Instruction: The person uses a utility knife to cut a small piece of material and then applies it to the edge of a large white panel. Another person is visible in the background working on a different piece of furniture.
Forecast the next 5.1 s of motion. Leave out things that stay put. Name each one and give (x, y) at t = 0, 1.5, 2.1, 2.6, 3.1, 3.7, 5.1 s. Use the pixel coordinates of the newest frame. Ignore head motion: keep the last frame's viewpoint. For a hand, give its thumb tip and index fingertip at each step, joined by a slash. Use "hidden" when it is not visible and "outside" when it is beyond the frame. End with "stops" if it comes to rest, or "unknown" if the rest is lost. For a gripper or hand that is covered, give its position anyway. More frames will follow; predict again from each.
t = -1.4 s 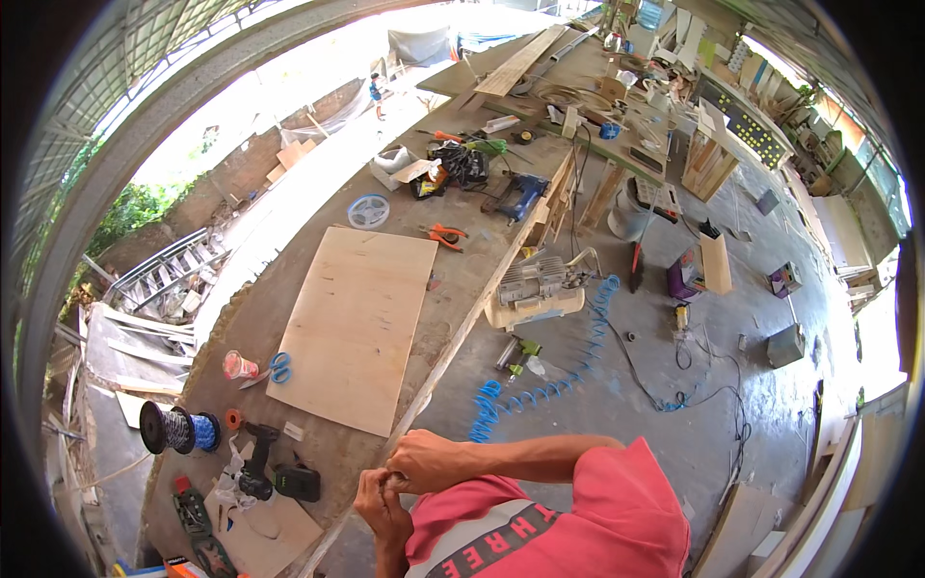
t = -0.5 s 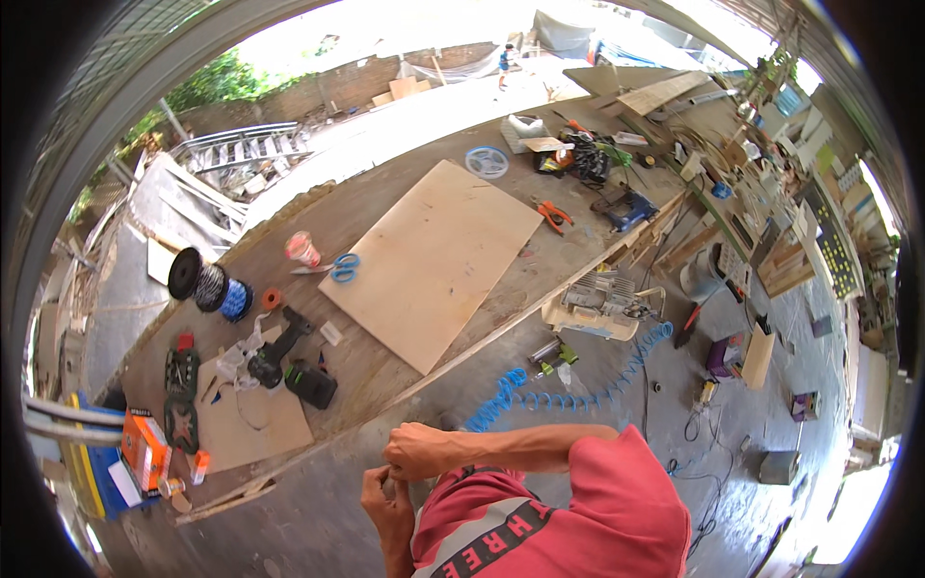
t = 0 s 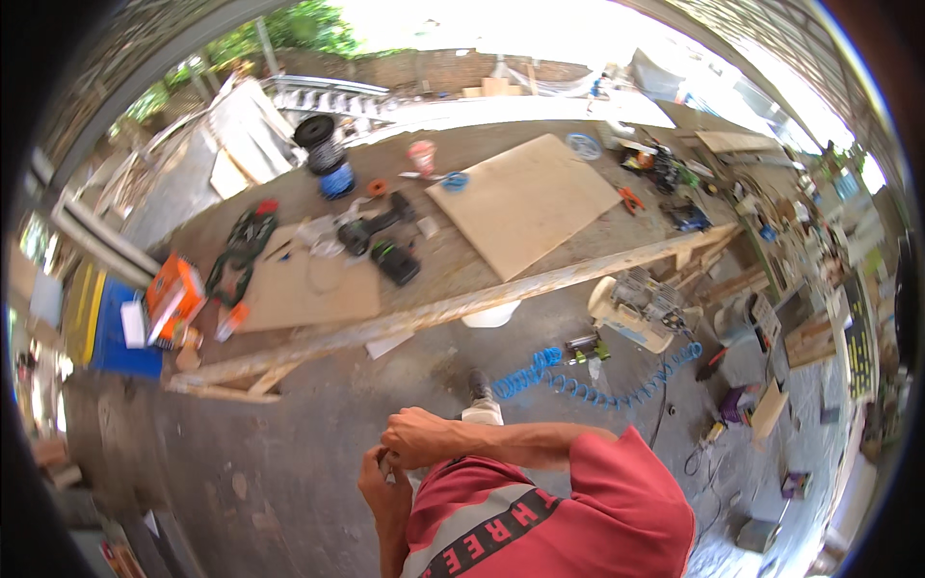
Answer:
left hand: (397, 457)/(388, 450) outside outside unknown
right hand: (396, 454)/(403, 446) outside unknown

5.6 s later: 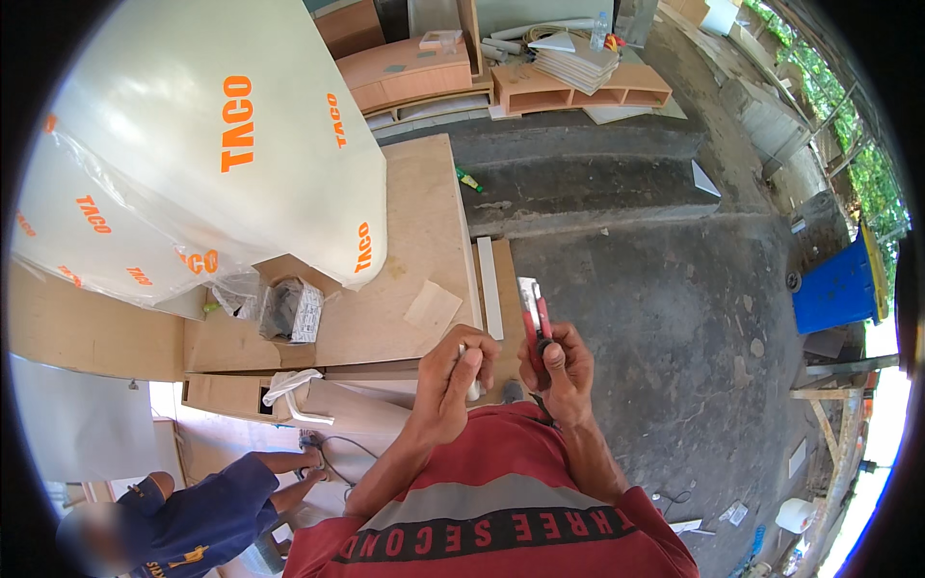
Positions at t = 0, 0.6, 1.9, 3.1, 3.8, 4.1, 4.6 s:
small white glue bottle: (471, 379) (460, 384) (416, 340) (418, 344) stops
red utility knife: (536, 325) (541, 364) (454, 353) (448, 353) stops
left hand: (471, 348)/(494, 350) (457, 379)/(477, 361) (425, 337)/(424, 333) (427, 340)/(424, 336) stops
right hand: (555, 344)/(536, 332) (527, 392)/(532, 343) (453, 371)/(455, 343) (451, 373)/(453, 344) (451, 384)/(452, 355) stops

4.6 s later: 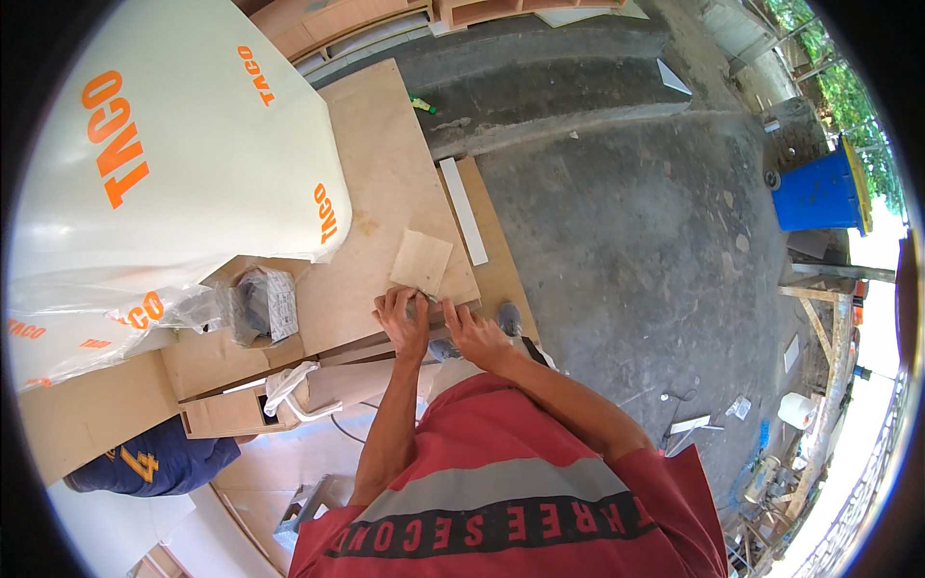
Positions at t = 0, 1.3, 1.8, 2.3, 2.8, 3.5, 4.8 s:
small white glue bottle: (412, 305) (438, 286) (444, 286) (527, 342) (548, 340) (577, 311) (628, 299)
red utility knife: (445, 308) (484, 272) (584, 274) (600, 317) (611, 316) (616, 332) (662, 330)
left hand: (420, 297)/(415, 292) (440, 280)/(436, 271) (452, 282)/(446, 275) (538, 344)/(545, 324) (556, 350)/(561, 311) (594, 323)/(583, 287) (626, 317)/(633, 293)
right hand: (457, 330)/(450, 296) (489, 277)/(489, 281) (579, 282)/(577, 288) (592, 338)/(590, 315) (602, 336)/(592, 308) (568, 339)/(588, 313) (627, 317)/(641, 302)

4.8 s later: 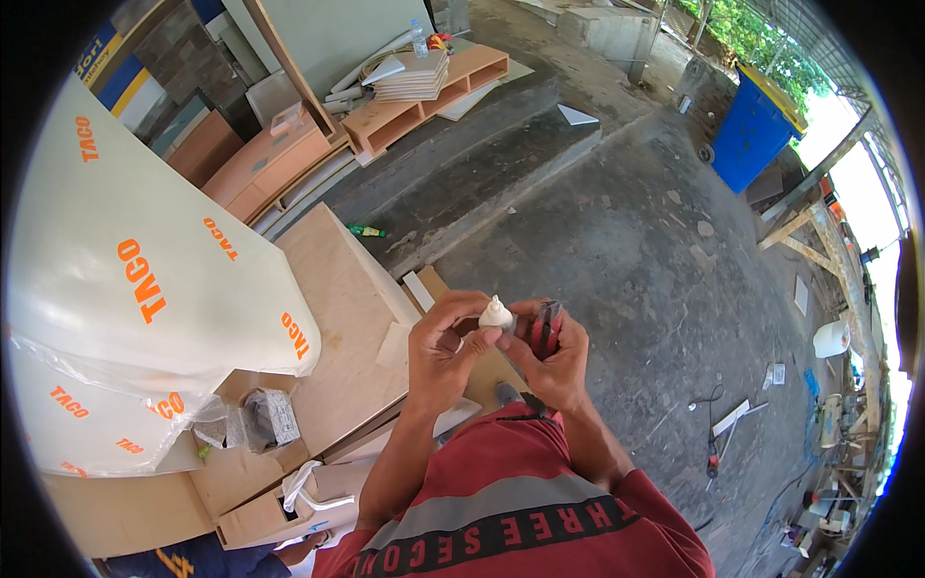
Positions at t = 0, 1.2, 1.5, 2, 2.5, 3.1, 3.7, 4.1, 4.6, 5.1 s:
small white glue bottle: (496, 316) (476, 374) (469, 375) (465, 367) (442, 355) (379, 354) (377, 355) (381, 358) (384, 376) (388, 380)
red utility knife: (546, 329) (514, 351) (513, 353) (523, 350) (518, 345) (437, 358) (474, 313) (481, 332) (491, 360) (500, 373)
left hand: (496, 330)/(492, 309) (471, 382)/(477, 365) (463, 382)/(472, 366) (461, 372)/(466, 359) (444, 364)/(439, 352) (380, 357)/(375, 351) (379, 359)/(371, 353) (385, 361)/(375, 354) (388, 380)/(377, 376) (390, 385)/(379, 378)
right hand: (506, 332)/(515, 315) (517, 389)/(466, 346) (510, 389)/(459, 349) (512, 382)/(471, 337) (505, 376)/(465, 342) (439, 363)/(406, 339) (452, 345)/(421, 337) (476, 347)/(462, 338) (473, 360)/(477, 363) (506, 390)/(484, 350)

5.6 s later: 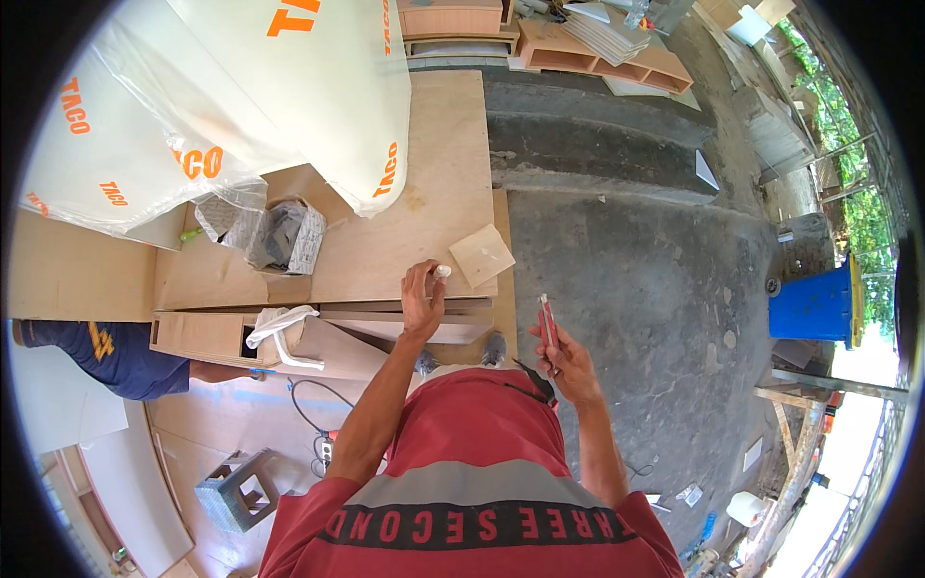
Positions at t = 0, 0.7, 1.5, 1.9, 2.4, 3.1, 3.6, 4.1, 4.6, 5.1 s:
small white glue bottle: (439, 273) (459, 263) (506, 301) (468, 284) (443, 278) (448, 280) (450, 283) (452, 283) (447, 276) (447, 274)
red utility knife: (549, 331) (578, 287) (594, 247) (549, 258) (492, 302) (471, 293) (468, 294) (467, 290) (466, 283) (453, 276)
left hand: (443, 278)/(438, 263) (469, 270)/(465, 243) (516, 322)/(525, 279) (472, 300)/(477, 270) (447, 282)/(447, 268) (452, 285)/(453, 270) (455, 288)/(454, 272) (459, 290)/(455, 275) (452, 281)/(448, 266) (449, 281)/(451, 265)
right hand: (551, 346)/(543, 323) (564, 321)/(557, 295) (583, 298)/(528, 249) (540, 309)/(530, 268) (491, 318)/(491, 309) (472, 309)/(475, 290) (464, 313)/(473, 296) (464, 308)/(470, 295) (461, 293)/(464, 278) (450, 281)/(451, 260)

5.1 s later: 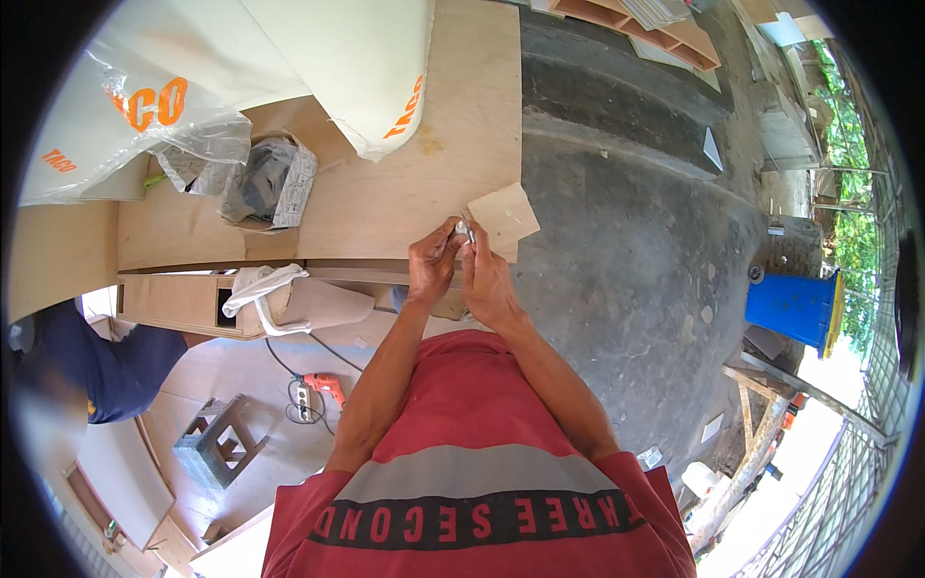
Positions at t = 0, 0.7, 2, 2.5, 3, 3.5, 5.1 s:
left hand: (460, 238)/(464, 221) (455, 240)/(460, 222) (463, 244)/(461, 232) (464, 243)/(460, 233) (464, 239)/(456, 231) (464, 243)/(459, 233) (461, 249)/(458, 239)
right hand: (468, 245)/(469, 219) (468, 250)/(470, 225) (476, 262)/(479, 236) (471, 261)/(475, 236) (475, 259)/(480, 235) (474, 261)/(479, 237) (468, 272)/(478, 242)

